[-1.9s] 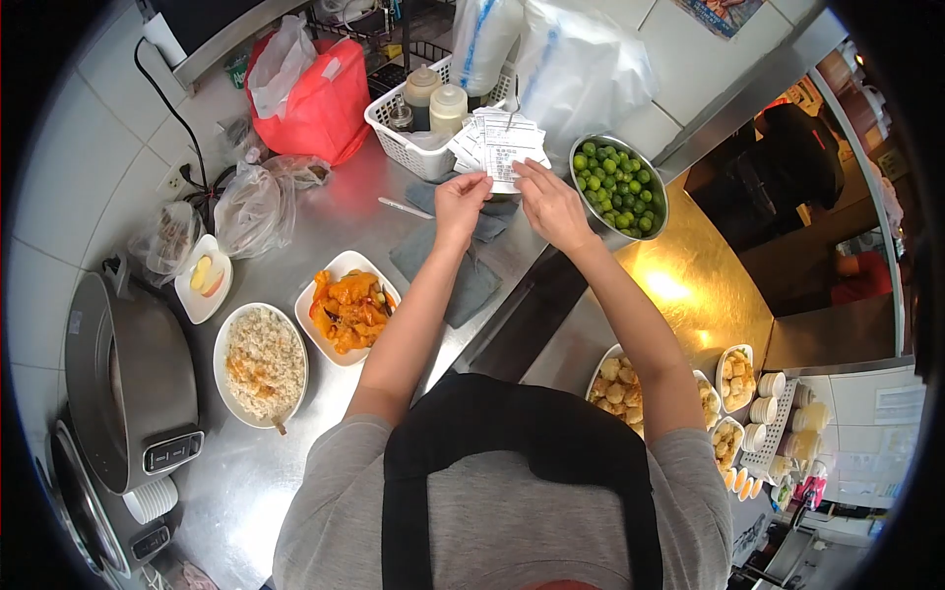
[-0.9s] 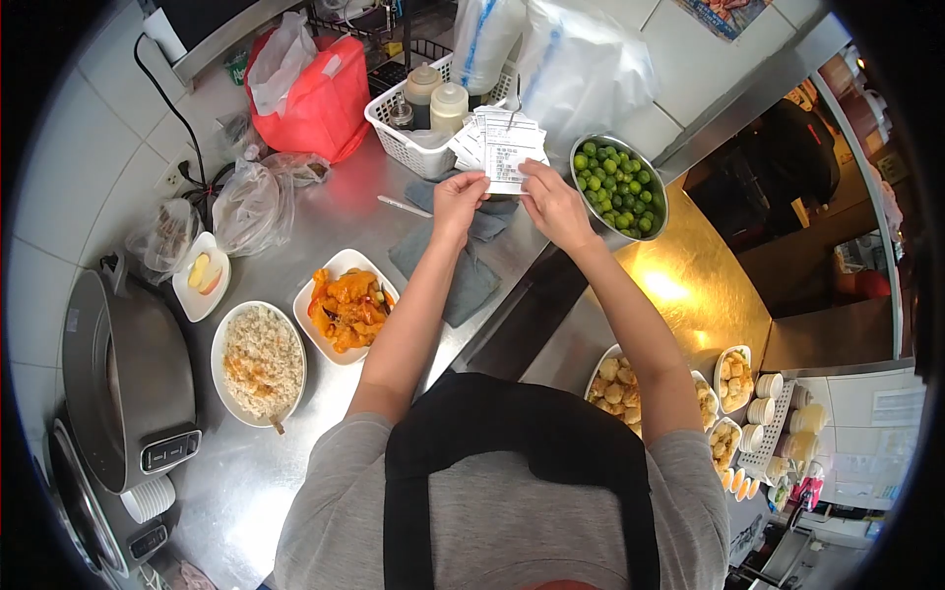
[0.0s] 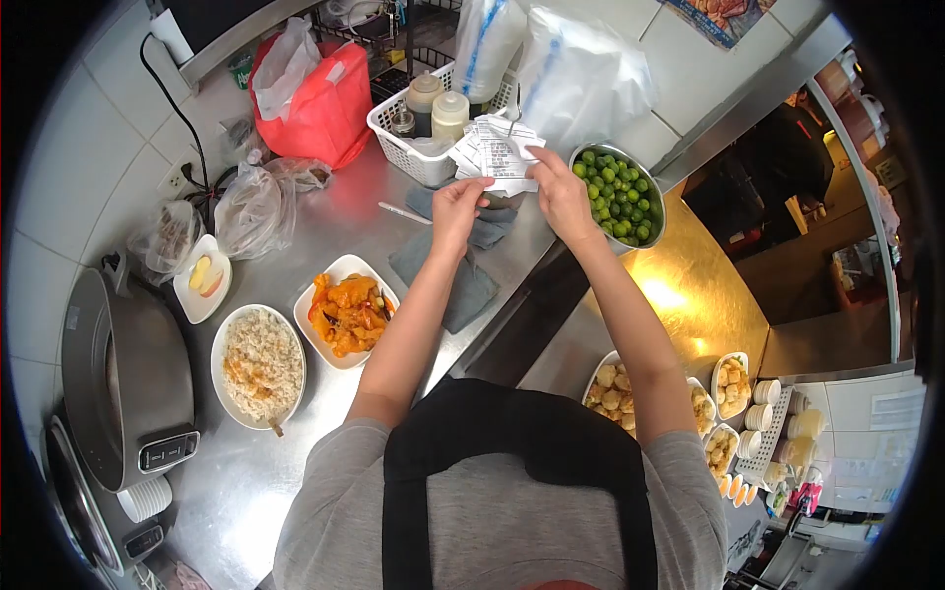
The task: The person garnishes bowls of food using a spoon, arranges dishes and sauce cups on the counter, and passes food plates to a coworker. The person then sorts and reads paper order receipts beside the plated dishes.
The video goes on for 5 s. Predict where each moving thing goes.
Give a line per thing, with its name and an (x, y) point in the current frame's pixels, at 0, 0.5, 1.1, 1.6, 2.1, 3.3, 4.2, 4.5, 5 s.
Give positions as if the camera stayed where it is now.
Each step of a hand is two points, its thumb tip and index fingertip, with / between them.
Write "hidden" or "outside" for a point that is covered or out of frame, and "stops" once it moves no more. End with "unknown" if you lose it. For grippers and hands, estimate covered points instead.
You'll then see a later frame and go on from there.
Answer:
left hand: (481, 178)/(493, 177) (481, 177)/(492, 178) (479, 178)/(491, 178) (489, 181)/(502, 180) (511, 187)/(512, 187) (496, 182)/(497, 182) (488, 166)/(478, 157) stops
right hand: (547, 172)/(533, 157) (540, 181)/(532, 158) (542, 174)/(538, 152) (527, 177)/(527, 157) (539, 157)/(537, 149) (527, 177)/(520, 162) (543, 150)/(538, 137) stops

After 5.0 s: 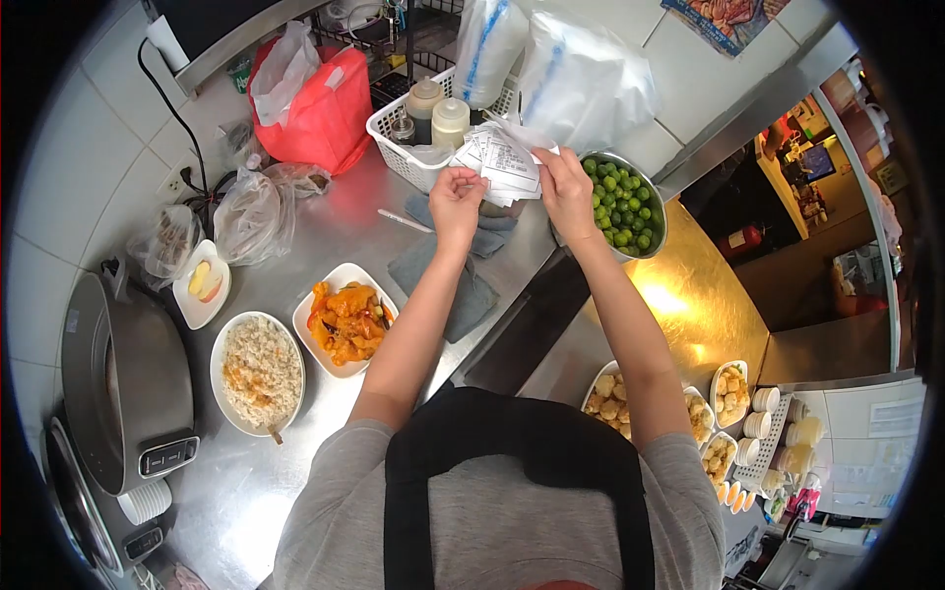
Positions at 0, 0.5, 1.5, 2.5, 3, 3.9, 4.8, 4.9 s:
left hand: (485, 175)/(473, 170) (484, 167)/(477, 162) (495, 180)/(493, 180) (495, 162)/(499, 155) (491, 177)/(487, 177) (496, 163)/(498, 166) (465, 146)/(468, 139) (469, 149)/(470, 141)
right hand: (546, 161)/(538, 147) (527, 171)/(522, 159) (538, 160)/(534, 151) (527, 161)/(521, 149) (534, 154)/(529, 146) (536, 155)/(525, 141) (527, 143)/(521, 134) (528, 143)/(521, 135)

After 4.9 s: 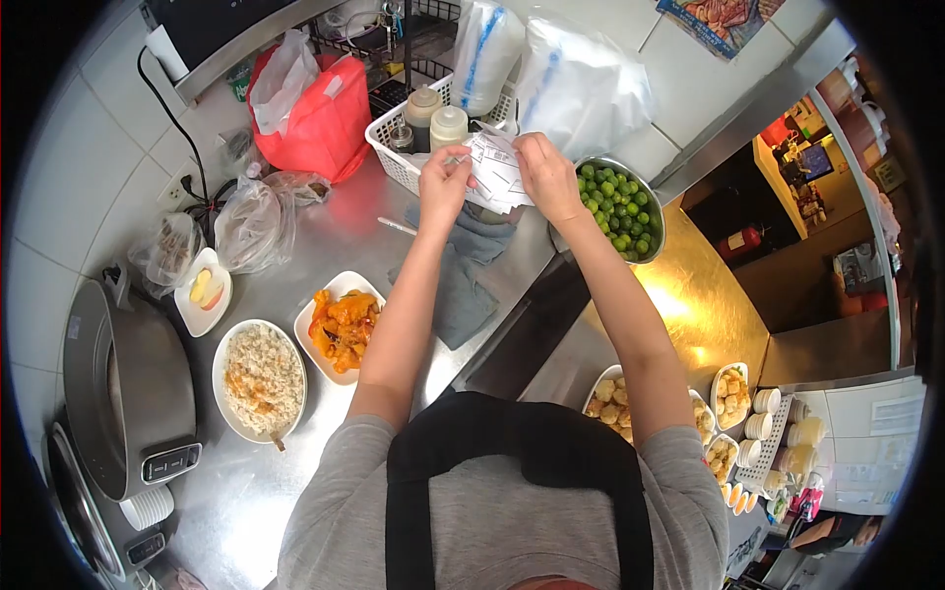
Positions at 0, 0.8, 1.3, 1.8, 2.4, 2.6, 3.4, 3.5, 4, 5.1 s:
left hand: (467, 157)/(468, 149) (477, 178)/(475, 149) (475, 179)/(472, 159) (465, 167)/(469, 146) (464, 172)/(466, 174) (466, 179)/(467, 183) (575, 320)/(578, 332) (583, 328)/(589, 329) (580, 421)/(582, 394) (666, 361)/(657, 348)
right hand: (525, 151)/(519, 142) (518, 155)/(515, 146) (521, 158)/(512, 149) (515, 156)/(511, 144) (518, 160)/(511, 147) (518, 169)/(511, 154) (672, 393)/(689, 371) (710, 430)/(740, 414) (696, 492)/(703, 485) (738, 407)/(737, 405)

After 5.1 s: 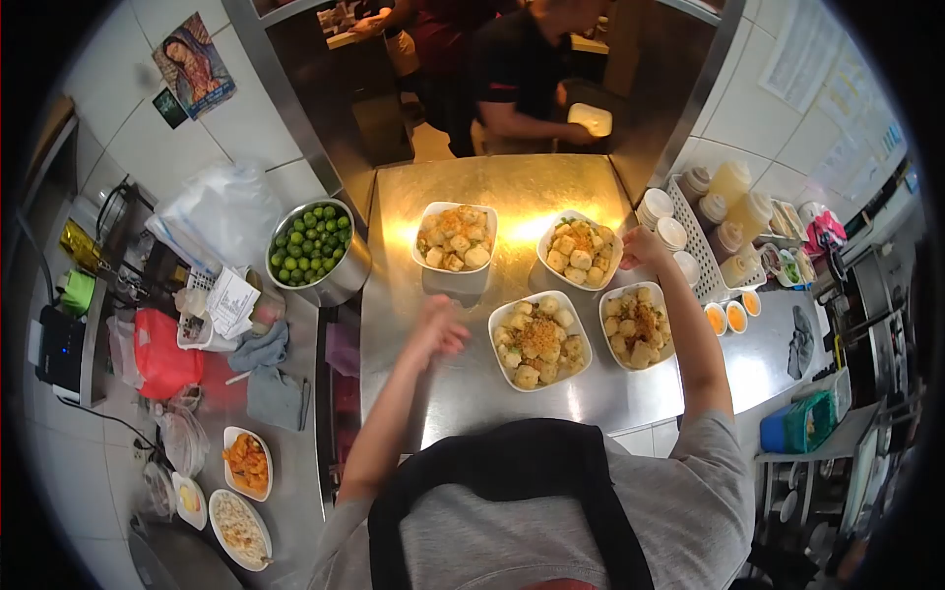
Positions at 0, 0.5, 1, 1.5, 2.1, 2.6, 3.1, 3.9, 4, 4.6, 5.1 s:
white bowl of dumplings: (580, 251) (530, 252) stops
white bowl of dumplings: (539, 341) (541, 340) (547, 344) (612, 304) (605, 264) stops
white bowl of dumplings: (638, 326) (638, 326) (638, 327) (673, 390) (639, 380) stops
left hand: (447, 302)/(447, 295) (497, 372)/(489, 340) (510, 376)/(500, 339) (580, 314)/(582, 308) (414, 374)/(429, 367) (293, 454)/(300, 447) (310, 440)/(309, 437) stops
right hand: (620, 248)/(619, 247) (591, 221)/(591, 211) (681, 341)/(675, 327) (700, 403)/(703, 394) (702, 356)/(707, 338) (426, 263)/(442, 267) (329, 6)/outside (413, 81)/(405, 52) (452, 195)/(451, 173) (526, 313)/(536, 285) (381, 423)/(365, 391)

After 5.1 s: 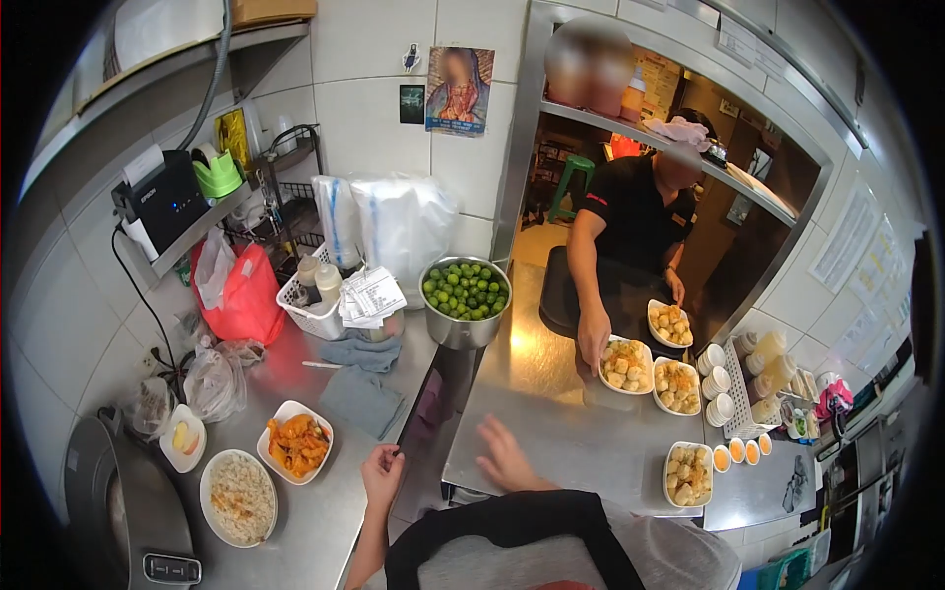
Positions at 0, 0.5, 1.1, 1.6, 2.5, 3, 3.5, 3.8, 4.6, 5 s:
single paper order receipt: outside outside outside (428, 372) (558, 436) (555, 433) (537, 412) (373, 245) (360, 249) (360, 250)
left hand: (400, 452)/(397, 447) (396, 454)/(393, 449) (395, 453)/(392, 446) (392, 396)/(419, 386) (552, 428)/(559, 416) (543, 438)/(551, 426) (521, 416)/(528, 406) (365, 263)/(371, 254) (356, 238)/(355, 236) (356, 238)/(356, 237)
right hand: (484, 454)/(488, 421) (469, 355)/(451, 326) outside (470, 381)/(453, 357) (572, 446)/(579, 425) (565, 460)/(559, 446) (590, 443)/(595, 424) stops

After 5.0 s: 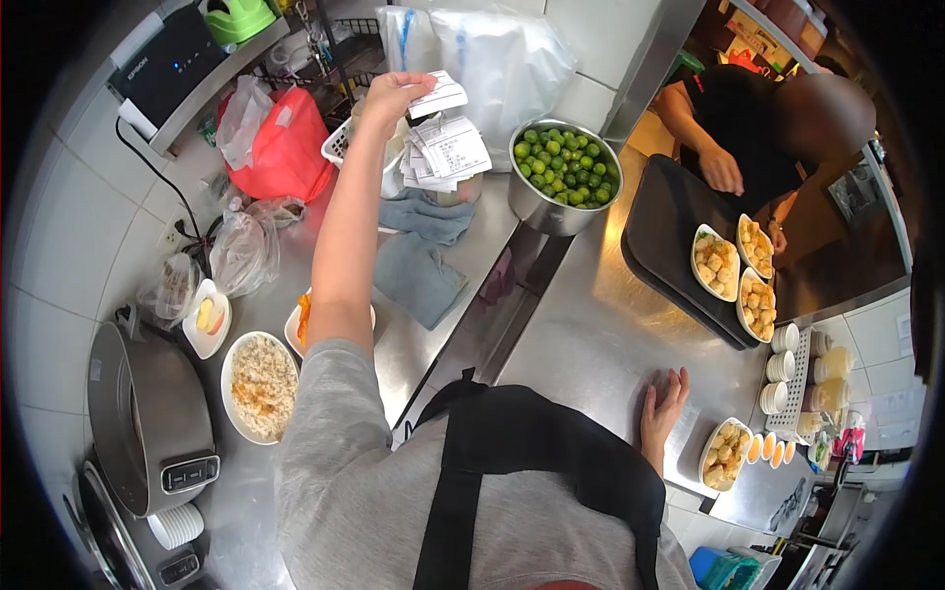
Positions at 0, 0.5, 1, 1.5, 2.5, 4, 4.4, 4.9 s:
single paper order receipt: (437, 94) (454, 145) stops
oval bowl of fried rice: (260, 388) (260, 388) (260, 388) (260, 388) (262, 391) (622, 332) stops
white bowl of orange-glazed food: (312, 322) (312, 322) (312, 322) (312, 322) (334, 328) (688, 382) stops
left hand: (432, 79)/(433, 77) (440, 134)/(427, 111) (465, 264)/(455, 237) (507, 348)/(556, 344) (260, 431)/(257, 417) (579, 342)/(568, 316) (575, 357)/(558, 326) (571, 357)/(558, 327)
right hand: (655, 385)/(673, 368) (657, 391)/(682, 376) (650, 396)/(675, 378) (485, 367)/(496, 334) (371, 316)/(365, 304) (750, 411)/(764, 388) unknown

